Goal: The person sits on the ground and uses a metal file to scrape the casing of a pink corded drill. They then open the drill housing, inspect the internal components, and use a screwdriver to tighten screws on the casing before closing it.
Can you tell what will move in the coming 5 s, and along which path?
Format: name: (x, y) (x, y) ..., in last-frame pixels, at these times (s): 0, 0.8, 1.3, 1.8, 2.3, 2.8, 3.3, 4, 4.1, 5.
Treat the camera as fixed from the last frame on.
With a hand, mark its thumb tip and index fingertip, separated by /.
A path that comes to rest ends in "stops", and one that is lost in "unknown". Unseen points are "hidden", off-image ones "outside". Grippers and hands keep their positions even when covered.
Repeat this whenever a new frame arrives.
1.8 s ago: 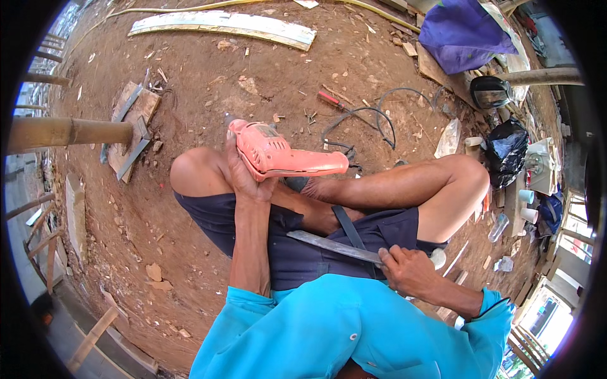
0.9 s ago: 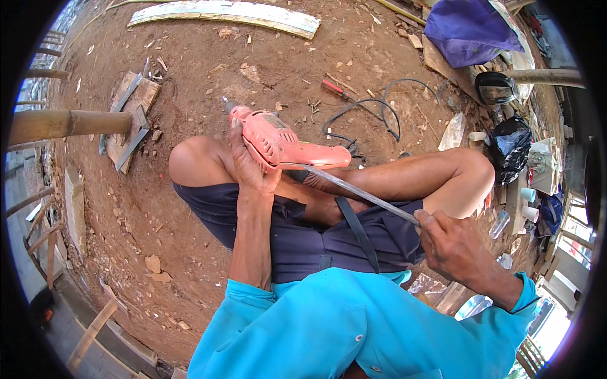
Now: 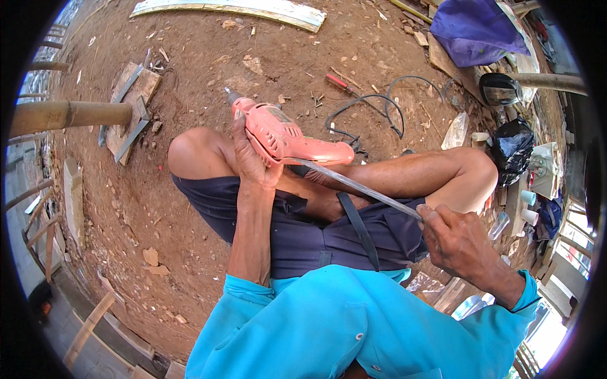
long flat metal file with pale handle: (372, 193) (368, 189) (366, 187) (365, 184) (364, 190) (365, 192) (366, 192) (375, 176) (374, 174) (362, 178)
right hand: (426, 231)/(421, 208) (431, 227)/(422, 203) (429, 218)/(419, 198) (428, 217)/(421, 199) (427, 223)/(418, 201) (425, 226)/(417, 203) (425, 225)/(418, 202) (437, 205)/(436, 197) (440, 205)/(437, 195) (426, 222)/(423, 200)

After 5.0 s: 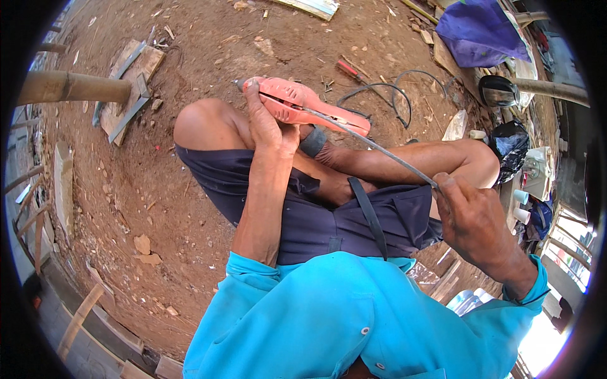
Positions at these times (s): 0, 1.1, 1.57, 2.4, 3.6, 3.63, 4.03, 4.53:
pink corded drill: (287, 102) (290, 110) (287, 110) (285, 113) (294, 125) (295, 125) (301, 126) (290, 116)
long flat metal file with pale handle: (387, 153) (389, 161) (391, 165) (387, 221) (378, 225) stops
left hand: (250, 85)/(266, 81) (253, 83)/(266, 83) (252, 85)/(266, 83) (251, 88)/(263, 84) (271, 96)/(289, 92) (274, 98)/(292, 94) (293, 100)/(306, 91) (263, 84)/(276, 84)
right hand: (441, 202)/(439, 180) (441, 199)/(438, 183) (444, 204)/(441, 188) (415, 253)/(417, 240) (315, 159)/(317, 129) (319, 164)/(320, 131) (295, 94)/(308, 60) (323, 92)/(319, 80)

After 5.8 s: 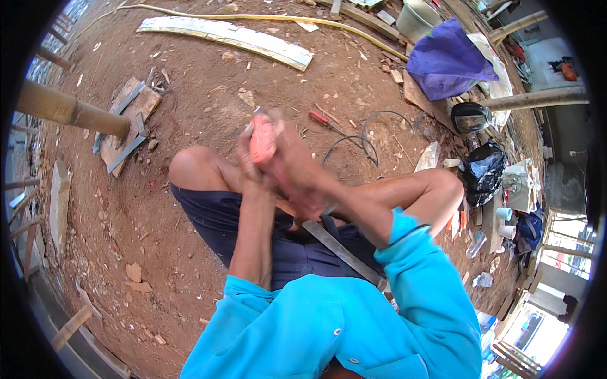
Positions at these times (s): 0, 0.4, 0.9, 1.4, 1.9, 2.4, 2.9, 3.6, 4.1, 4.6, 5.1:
pink corded drill: (264, 142) (261, 151) (269, 174) (289, 215) (313, 262) (328, 247) (305, 252) (286, 256) (285, 240) (275, 222) (271, 223)
left hand: (237, 131)/(256, 124) (231, 131)/(248, 127) (236, 152)/(263, 145) (245, 216)/(264, 189) (300, 282)/(310, 274) (352, 256)/(341, 233) (305, 258)/(287, 232) (232, 244)/(257, 235) (260, 196)/(257, 211) (267, 203)/(253, 194) (264, 198)/(260, 194)
right hand: (280, 127)/(288, 102) (287, 182)/(290, 145) (324, 203)/(323, 179) (313, 247)/(333, 192) (336, 272)/(341, 231) (336, 269)/(337, 241) (305, 278)/(321, 243) (292, 280)/(305, 252) (287, 263)/(302, 237) (280, 236)/(293, 218) (250, 276)/(262, 268)

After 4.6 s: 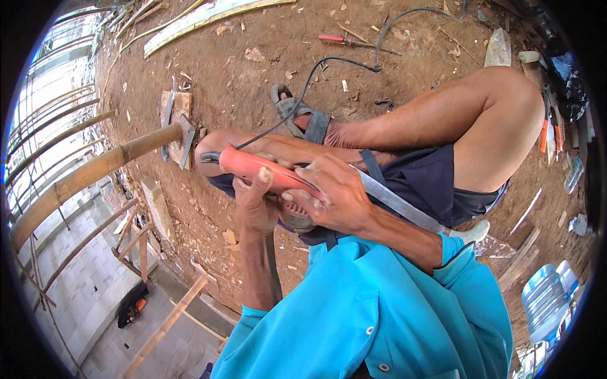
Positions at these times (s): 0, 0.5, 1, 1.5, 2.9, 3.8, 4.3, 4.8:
pink corded drill: (283, 182) (288, 180) (277, 194) (320, 160) (261, 97) (285, 98) (281, 99) (277, 95)
long flat metal file with pale handle: (400, 206) (400, 206) (400, 206) hidden (381, 177) (327, 122) (324, 109) (318, 87)
left hand: (259, 169)/(264, 156) (265, 161)/(276, 151) (240, 161)/(257, 154) (291, 121)/(315, 112) (213, 101)/(230, 85) (233, 95)/(253, 80) (234, 93)/(253, 78) (232, 94)/(260, 73)
right hand: (291, 196)/(299, 175) (264, 241)/(278, 231) (307, 229)/(317, 193) (317, 160)/(337, 136) (408, 201)/(412, 182) (383, 130)/(383, 116) (378, 108)/(374, 92) (362, 73)/(343, 55)

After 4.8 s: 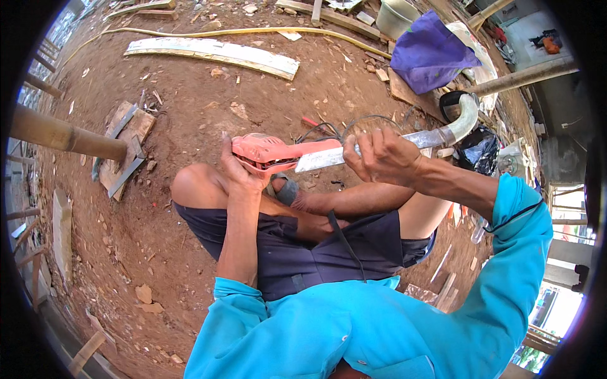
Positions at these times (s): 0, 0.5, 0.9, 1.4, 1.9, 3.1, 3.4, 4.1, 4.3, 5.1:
pink corded drill: (266, 153) (261, 154) (260, 155) (262, 164) (276, 177) (272, 185) (270, 187) (271, 182) (273, 180) (275, 178)
long flat metal file with pale handle: (346, 153) (359, 159) (362, 154) (380, 204) (341, 265) (350, 266) stops
pink drill housing half: hidden hidden hidden hidden hidden (375, 117) (342, 140) (336, 144) stops
left hand: (225, 135)/(258, 128) (216, 136)/(249, 129) (217, 135)/(250, 128) (219, 138)/(249, 131) (235, 136)/(274, 134) (232, 141)/(269, 128) (230, 142)/(266, 129) (232, 138)/(268, 127) (238, 136)/(273, 129) (243, 137)/(275, 132)
right hand: (360, 154)/(355, 139) (380, 165)/(379, 157) (381, 158)/(379, 149) (392, 216)/(393, 200) (348, 271)/(351, 245) (377, 139)/(383, 127) (348, 166)/(351, 150) (329, 202)/(333, 185) (297, 221)/(303, 202) (296, 216)/(294, 206)

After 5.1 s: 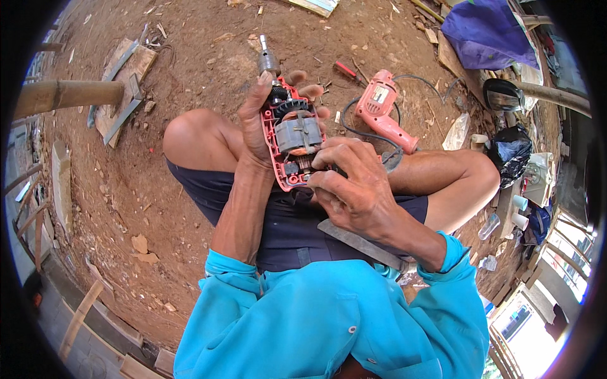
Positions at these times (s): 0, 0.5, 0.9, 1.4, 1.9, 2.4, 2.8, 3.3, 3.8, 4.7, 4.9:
pink corded drill: (297, 138) (301, 140) (302, 137) (304, 137) (293, 124) (302, 130) (295, 125) (292, 125) (281, 120) (284, 125) (283, 125)
left hand: (259, 78)/(304, 76) (269, 76)/(308, 79) (274, 75)/(308, 79) (292, 76)/(313, 88) (285, 73)/(310, 83) (275, 74)/(304, 83) (251, 77)/(284, 74) (243, 79)/(277, 70) (220, 86)/(258, 67) (221, 90)/(254, 71) (220, 89)/(254, 71)
right hand: (316, 190)/(318, 182) (312, 190)/(318, 182) (319, 193)/(316, 176) (325, 184)/(321, 174) (315, 173)/(313, 162) (311, 180)/(313, 168) (316, 179)/(317, 169) (316, 180)/(310, 172) (334, 178)/(337, 168) (317, 180)/(323, 168) (310, 179)/(312, 171)

